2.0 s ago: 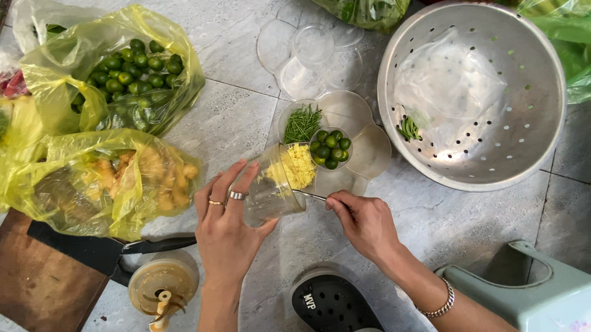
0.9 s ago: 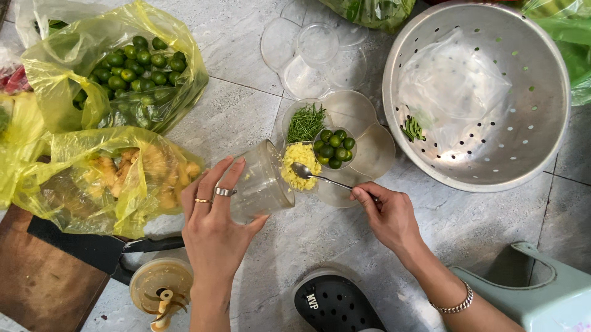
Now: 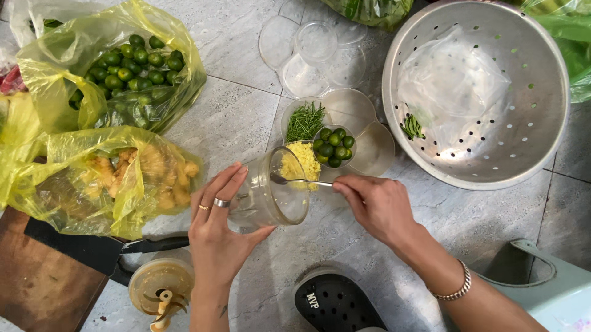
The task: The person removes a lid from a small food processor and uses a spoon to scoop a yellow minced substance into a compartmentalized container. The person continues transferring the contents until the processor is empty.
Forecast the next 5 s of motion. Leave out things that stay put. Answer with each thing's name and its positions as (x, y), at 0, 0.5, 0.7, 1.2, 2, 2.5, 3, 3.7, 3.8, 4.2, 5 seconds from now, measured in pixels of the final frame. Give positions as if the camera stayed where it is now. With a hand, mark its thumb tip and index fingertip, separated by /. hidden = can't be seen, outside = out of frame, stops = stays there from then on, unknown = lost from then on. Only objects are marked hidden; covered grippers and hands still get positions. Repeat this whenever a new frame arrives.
clear food processor bowl: (271, 189) (276, 189) (272, 187) (275, 189) (260, 189) (259, 186) (262, 184) (268, 187) (266, 185) (272, 186) (260, 189)
metal spoon: (309, 182) (312, 190) (322, 179) (307, 197) (323, 192) (324, 189) (330, 184) (329, 176) (329, 172) (323, 174) (331, 180)
left hand: (279, 214)/(244, 173) (289, 215)/(255, 170) (284, 208)/(249, 169) (287, 211)/(258, 173) (272, 210)/(258, 181) (257, 212)/(253, 177) (255, 210)/(255, 171) (272, 216)/(262, 172) (270, 214)/(257, 170) (288, 212)/(249, 168) (274, 221)/(231, 173)
right hand: (336, 189)/(336, 183) (330, 195)/(329, 192) (354, 189)/(352, 186) (324, 202)/(328, 210) (351, 204)/(346, 208) (351, 200)/(347, 204) (365, 190)/(364, 196) (356, 179)/(355, 177) (361, 178)/(361, 172) (353, 182)/(351, 179) (366, 188)/(363, 189)

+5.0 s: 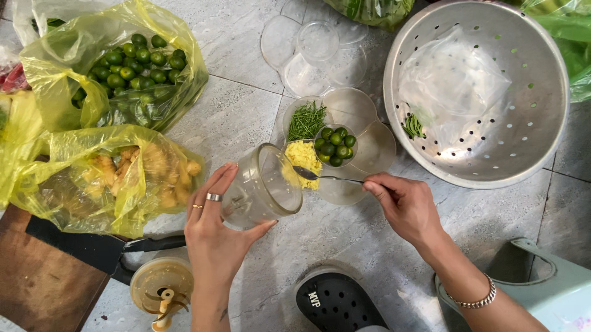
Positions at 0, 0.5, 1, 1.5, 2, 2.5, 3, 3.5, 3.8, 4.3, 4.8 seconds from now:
clear food processor bowl: (262, 187) (241, 181) (248, 182) (241, 187) (229, 183) stops
metal spoon: (332, 178) (335, 175) (327, 164) (329, 173) (332, 185) (343, 182) (334, 186) (327, 190) (324, 185) (319, 172) (316, 173)
left hand: (275, 219)/(233, 171) (260, 212)/(202, 175) (269, 211)/(209, 175) (254, 208)/(204, 174) (251, 203)/(200, 172) (252, 205)/(203, 174) (252, 206)/(201, 174) (254, 206)/(204, 176) (253, 206)/(201, 173) stops
right hand: (367, 187)/(364, 188) (366, 187)/(364, 188) (359, 176)/(353, 191) (359, 187)/(350, 204) (358, 200)/(352, 217) (368, 206)/(368, 199) (361, 215)/(362, 208) (356, 217)/(355, 207) (354, 210)/(350, 203) (344, 190)/(337, 202) (338, 186)/(332, 200)

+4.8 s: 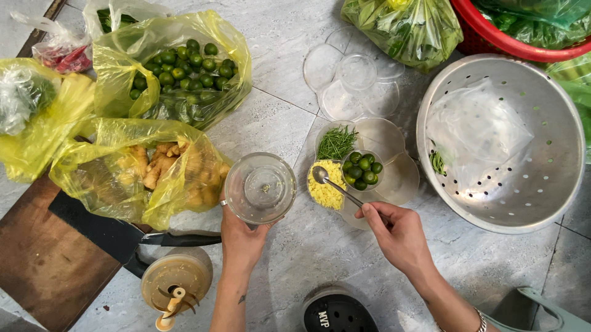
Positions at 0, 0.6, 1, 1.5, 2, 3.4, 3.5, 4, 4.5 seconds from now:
clear food processor bowl: (260, 187) (260, 188) (260, 189) (261, 188) (260, 188) (257, 199) stops
metal spoon: (344, 192) (340, 206) (353, 205) (367, 199) (363, 192) (296, 195) (293, 198) (292, 191) (317, 184)
chopper blade with cream shaft: (174, 307) (174, 307) (174, 307) (174, 307) (174, 307) (174, 307) (187, 284) (195, 283) (191, 268)
left hand: (280, 211)/(236, 174) (280, 214)/(236, 176) (278, 215)/(234, 177) (279, 212)/(236, 176) (280, 214)/(234, 175) (215, 287)/(207, 282) (171, 304)/(164, 304) (166, 321)/(158, 316) (140, 292)/(136, 278)
right hand: (364, 207)/(355, 220) (368, 227)/(363, 231) (383, 227)/(380, 221) (396, 224)/(390, 221) (385, 217)/(384, 212) (327, 206)/(324, 212) (324, 211)/(321, 220) (327, 205)/(319, 214) (353, 203)/(343, 211)

